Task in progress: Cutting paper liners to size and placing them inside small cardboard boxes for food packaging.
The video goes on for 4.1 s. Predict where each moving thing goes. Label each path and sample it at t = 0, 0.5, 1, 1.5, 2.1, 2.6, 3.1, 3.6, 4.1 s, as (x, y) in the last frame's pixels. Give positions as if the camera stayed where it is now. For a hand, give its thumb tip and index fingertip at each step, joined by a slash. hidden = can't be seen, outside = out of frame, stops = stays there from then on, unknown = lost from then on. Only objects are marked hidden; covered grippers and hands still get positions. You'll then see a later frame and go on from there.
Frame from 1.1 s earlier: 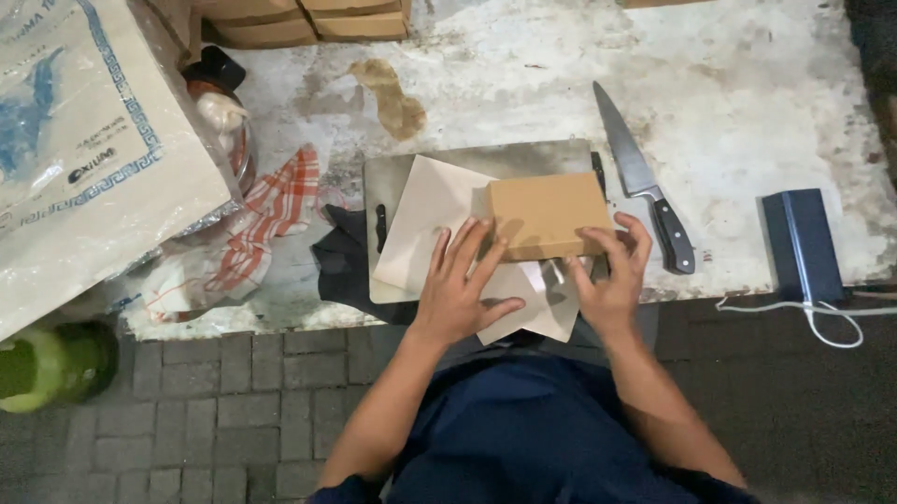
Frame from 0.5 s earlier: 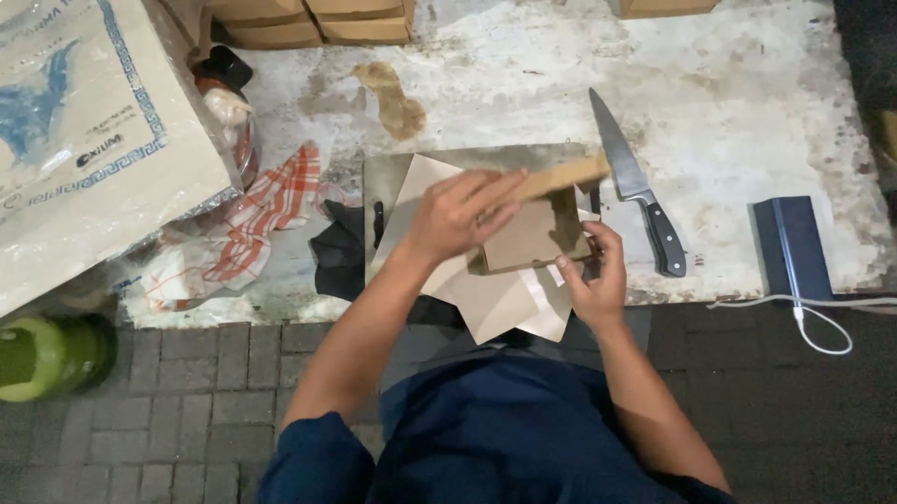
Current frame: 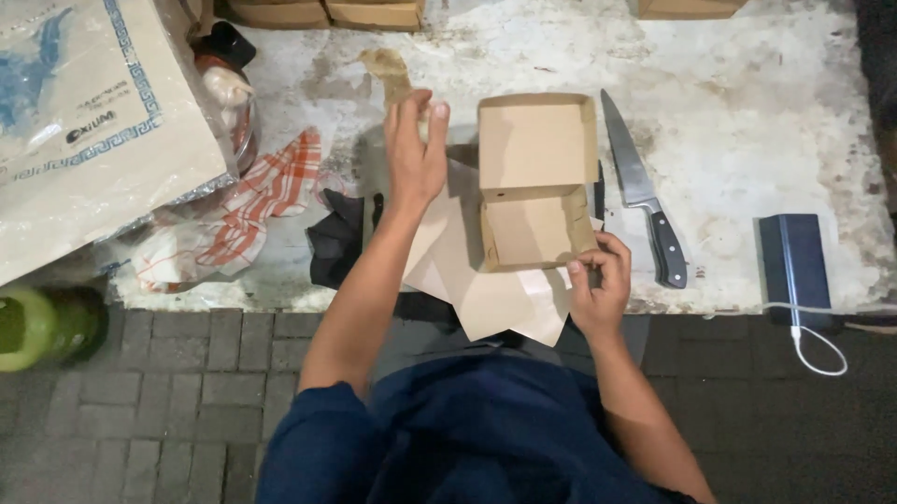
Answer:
small brown cardboard box: (537, 207) (539, 199) (537, 201) (539, 200) (537, 199) (535, 200) (533, 198) (537, 222) (523, 222)
small glossy paper liner: (493, 301) (486, 293) (482, 206) (537, 223) (531, 224) (526, 229) (524, 226) hidden hidden
left hand: (445, 117)/(437, 101) (491, 320)/(496, 308) (452, 222)/(443, 211) (485, 237)/(469, 227) (489, 272)/(487, 239) (482, 269)/(469, 246) (482, 149)/(452, 122) (464, 221)/(501, 216) (496, 289)/(505, 258)
right hand: (575, 258)/(578, 259) (569, 257)/(577, 259) (557, 262)/(565, 256) (562, 271)/(583, 256) (562, 275)/(571, 235) (532, 269)/(566, 249) (548, 274)/(591, 238) (568, 262)/(608, 230) (557, 281)/(576, 245)

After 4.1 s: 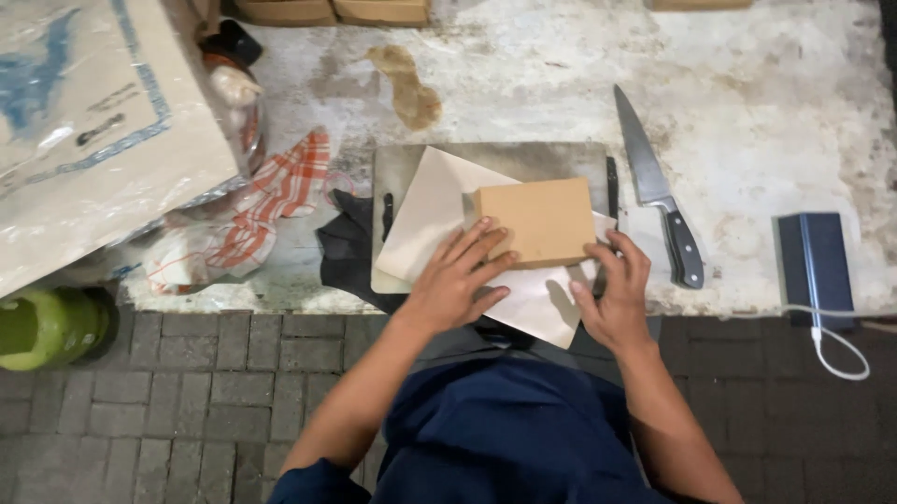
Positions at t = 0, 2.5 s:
left hand: (509, 290)/(518, 259) outside
right hand: (571, 282)/(590, 245) (539, 237)/(538, 224)

